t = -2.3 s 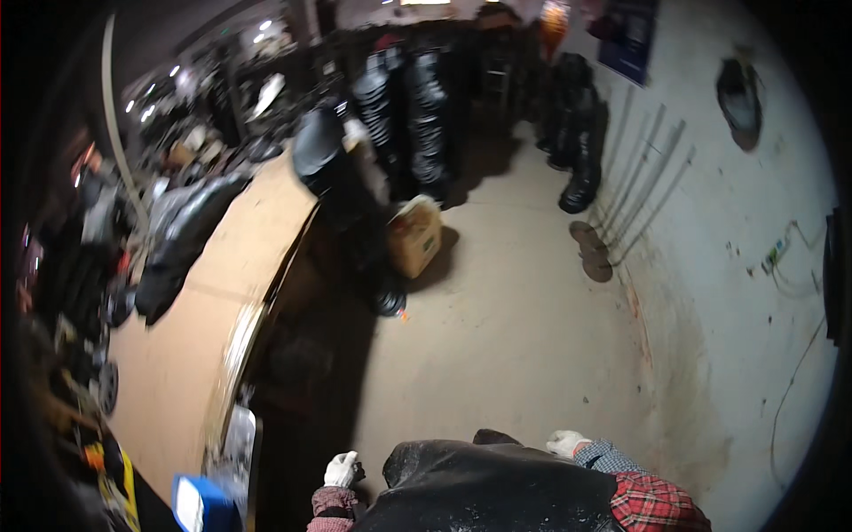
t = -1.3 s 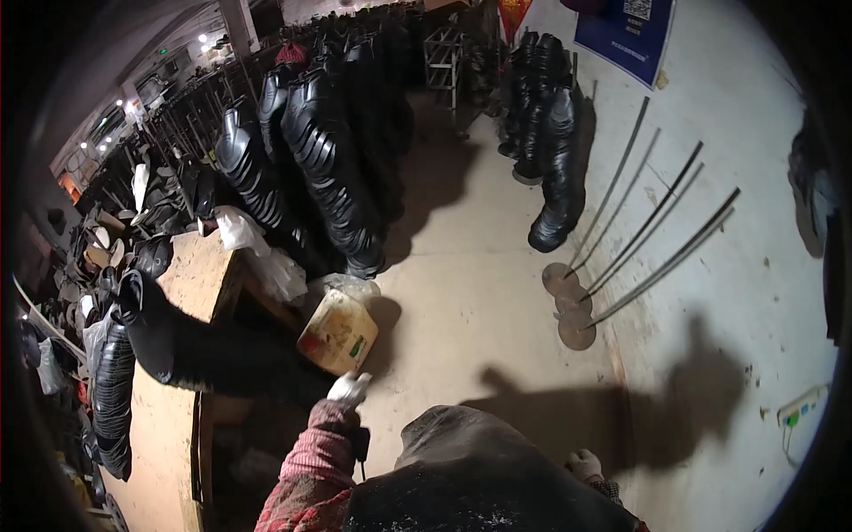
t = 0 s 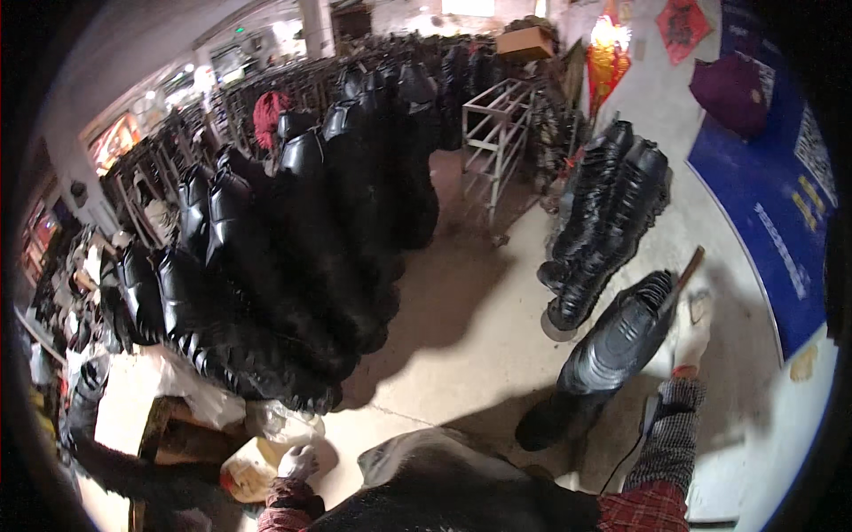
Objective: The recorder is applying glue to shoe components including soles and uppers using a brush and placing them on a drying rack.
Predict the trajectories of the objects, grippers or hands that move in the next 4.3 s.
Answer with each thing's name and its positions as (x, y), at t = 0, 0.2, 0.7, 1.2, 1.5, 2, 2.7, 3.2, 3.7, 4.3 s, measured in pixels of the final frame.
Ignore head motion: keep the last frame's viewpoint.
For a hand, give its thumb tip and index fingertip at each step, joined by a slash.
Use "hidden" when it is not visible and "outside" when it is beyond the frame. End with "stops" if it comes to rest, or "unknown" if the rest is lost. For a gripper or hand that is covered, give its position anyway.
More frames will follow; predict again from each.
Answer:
long stack of black shoe uppers: (615, 343) (595, 353) (504, 378) (457, 443) (372, 465) (256, 508) outside outside (158, 529) outside
metal rod stand with shoe uppers: (549, 420) (548, 421) (484, 365) (425, 423) (389, 454) (281, 483) outside outside outside outside
left hand: (313, 450)/(315, 449) (330, 503)/(331, 506) outside outside outside outside unknown
right hand: (679, 303)/(696, 292) (649, 269)/(652, 265) (498, 392)/(502, 391) (409, 531)/(411, 529) outside outside unknown

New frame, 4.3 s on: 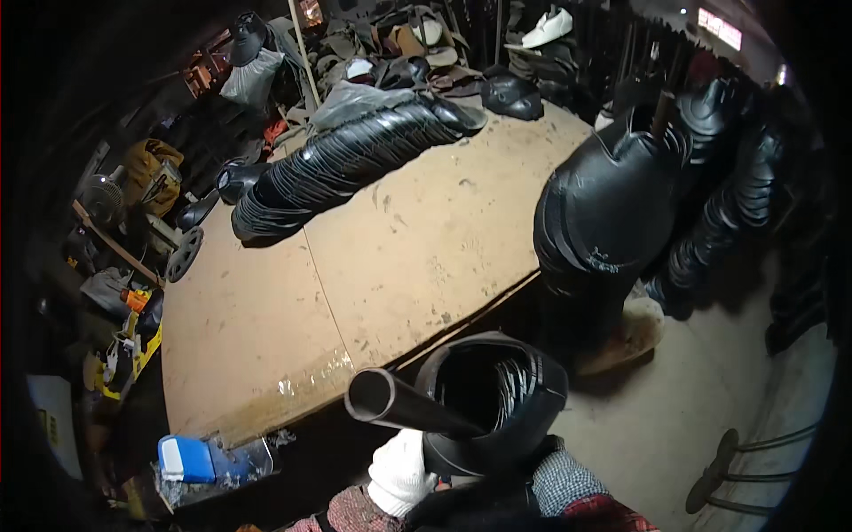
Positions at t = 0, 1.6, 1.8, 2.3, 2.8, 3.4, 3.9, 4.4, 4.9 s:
long stack of black shoe uppers: (490, 406) hidden (137, 322) (236, 369) (185, 383) (203, 364) stops
metal rod stand with shoe uppers: (406, 406) (406, 406) (406, 406) (406, 406) (406, 406) (406, 406) (476, 499) outside (413, 482)
left hand: (433, 465)/(421, 422) (63, 296)/(63, 275) (168, 359)/(161, 350) (250, 419)/(250, 418) (229, 459)/(234, 452) (264, 453)/(276, 445) (540, 380)/(541, 329) (169, 458)/(203, 493) (163, 508)/(173, 521)
right hand: (517, 411)/(510, 420) (682, 523)/(756, 380) (251, 331)/(318, 290) (254, 301)/(271, 305) (187, 334)/(222, 326) (417, 449)/(424, 454) outside (506, 526)/outside (428, 513)/(436, 509)

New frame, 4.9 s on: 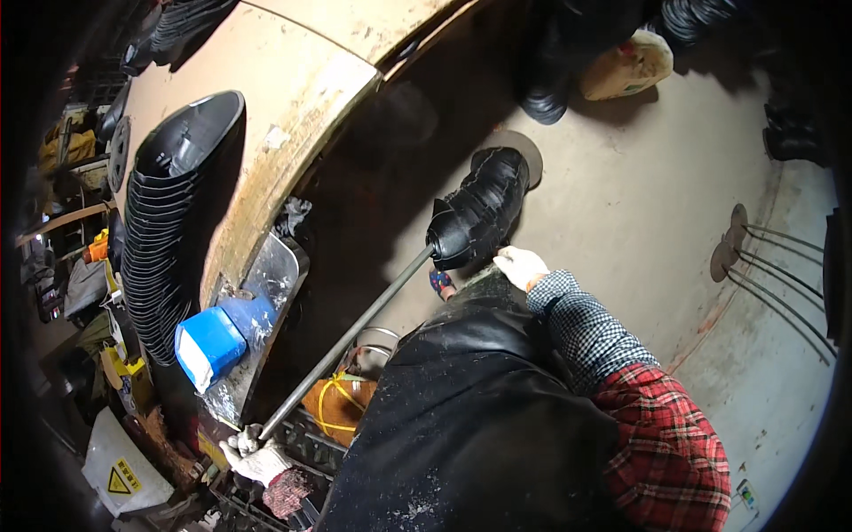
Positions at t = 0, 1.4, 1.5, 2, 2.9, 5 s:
metal rod stand with shoe uppers: (477, 213) (480, 218) (480, 219) (484, 217) (484, 212) (509, 164)
small bunch of black shoe uppers: (453, 239) (423, 264) (422, 265) (446, 263) (435, 261) hidden
left hand: (216, 442)/(233, 448) (250, 461)/(261, 467) (250, 461)/(261, 468) (255, 464)/(269, 472) (240, 454)/(251, 460) (285, 355)/(297, 334)
right hand: (498, 260)/(502, 255) (438, 294)/(445, 265) (438, 293)/(444, 264) (454, 270)/(473, 248) (441, 270)/(465, 246) unknown

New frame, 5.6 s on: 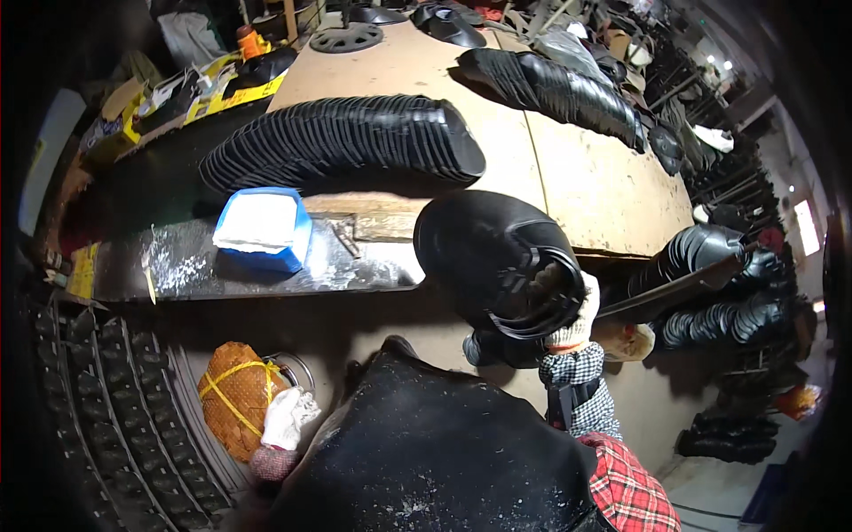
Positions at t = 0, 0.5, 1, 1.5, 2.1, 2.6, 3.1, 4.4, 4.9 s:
long stack of black shoe uppers: (343, 142) (343, 142) (343, 142) (343, 142) (343, 142) (269, 171) (261, 171) stops
small bunch of black shoe uppers: (497, 263) (509, 232) (530, 183) (523, 152) (464, 135) (395, 147) (408, 156) hidden hidden
wooden-handled glue brush: (148, 277) (148, 277) (148, 277) (148, 277) (148, 277) (148, 277) (148, 277) (196, 244) (343, 261)
black leather shoe upper: hidden hidden hidden hidden hidden hidden hidden (171, 218) (194, 228)
left hand: (292, 393)/(298, 392) (256, 352)/(263, 350) (258, 347)/(266, 342) (257, 357)/(259, 356) (174, 216)/(183, 218) (167, 203)/(188, 200) (146, 292)/(153, 306) (160, 211)/(169, 208) (188, 212)/(193, 205)
right hand: (577, 270)/(553, 261) (575, 273)/(566, 254) (578, 185)/(564, 181) (507, 136)/(513, 147) (473, 110)/(469, 120) (384, 119)/(403, 133) (444, 160)/(453, 153) (153, 262)/(166, 253) (363, 299)/(383, 292)

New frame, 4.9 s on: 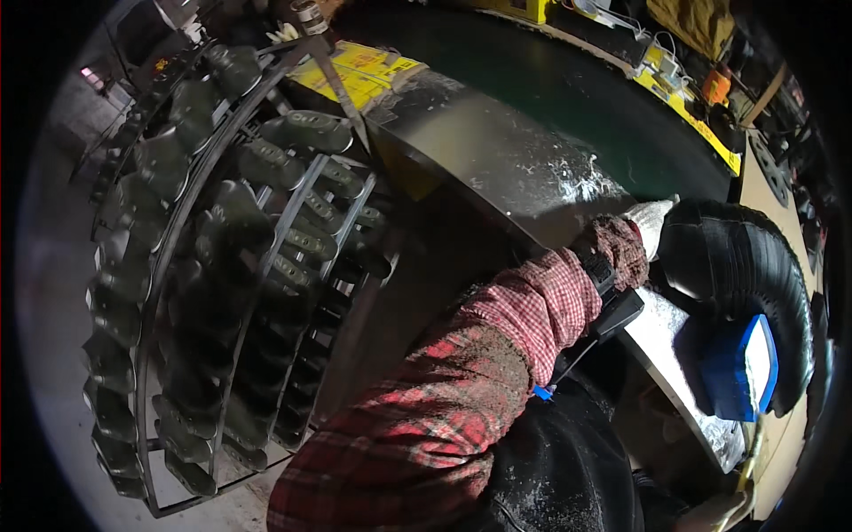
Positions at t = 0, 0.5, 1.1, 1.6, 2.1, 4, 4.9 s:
wooden-handled glue brush: (754, 452) (774, 434) (758, 416) (763, 400) (659, 210) (670, 331) (634, 301)
black leather shoe upper: (670, 246) (560, 150) (583, 200) (564, 209) (547, 234) (534, 56) (534, 56)
left hand: (675, 219)/(671, 210) (608, 244)/(600, 210) (578, 157)/(599, 150) (569, 236)/(575, 258) (558, 245)/(563, 255) (567, 111)/(571, 117) (206, 102)/(169, 104)
right hand: (736, 485)/(747, 492) (765, 448)/(774, 442) (756, 452)/(767, 439) (770, 410)/(772, 408) (697, 246)/(697, 230) (683, 341)/(687, 326) (676, 310)/(661, 308)

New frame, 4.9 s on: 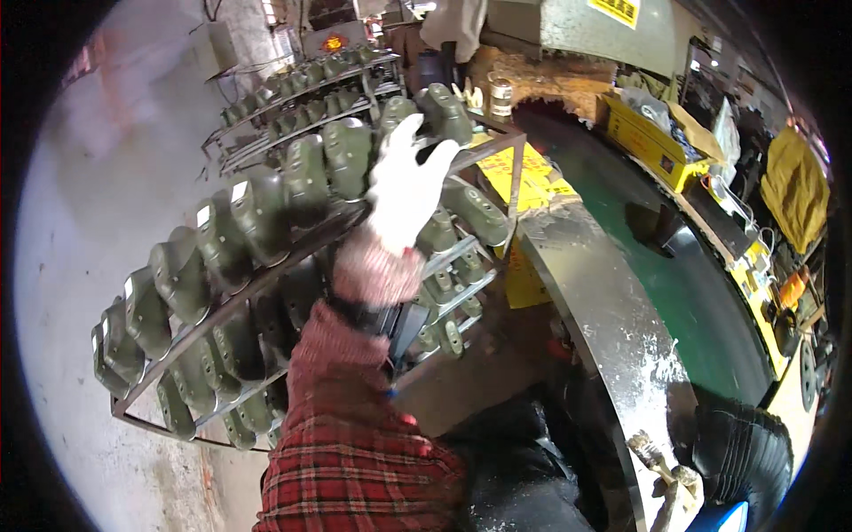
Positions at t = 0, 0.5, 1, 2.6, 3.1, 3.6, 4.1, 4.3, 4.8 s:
wooden-handled glue brush: (656, 465) (642, 479) (717, 506) (641, 435) (611, 453) (658, 422) (688, 466) (694, 524) hidden
green shoe last with white insole: (262, 213) (265, 200) (521, 217) (622, 407) (620, 402) (614, 387) (709, 273) stops
black leather shoe upper: hidden hidden hidden hidden hidden hidden (710, 400) (710, 400) (680, 373)
left hand: (443, 146)/(404, 117) (273, 187)/(245, 181) (402, 272)/(463, 255) (571, 389)/(591, 415) (571, 385)/(587, 413) (535, 359)/(565, 403) (640, 282)/(636, 304) (709, 369)/(697, 395) (644, 313)/(659, 325)
right hand: (686, 478)/(675, 475) (682, 487)/(664, 483) (716, 531)/(719, 526) (673, 423)/(664, 423) (648, 472)/(643, 451) (657, 442)/(667, 418) (677, 495)/(692, 481) outside unknown

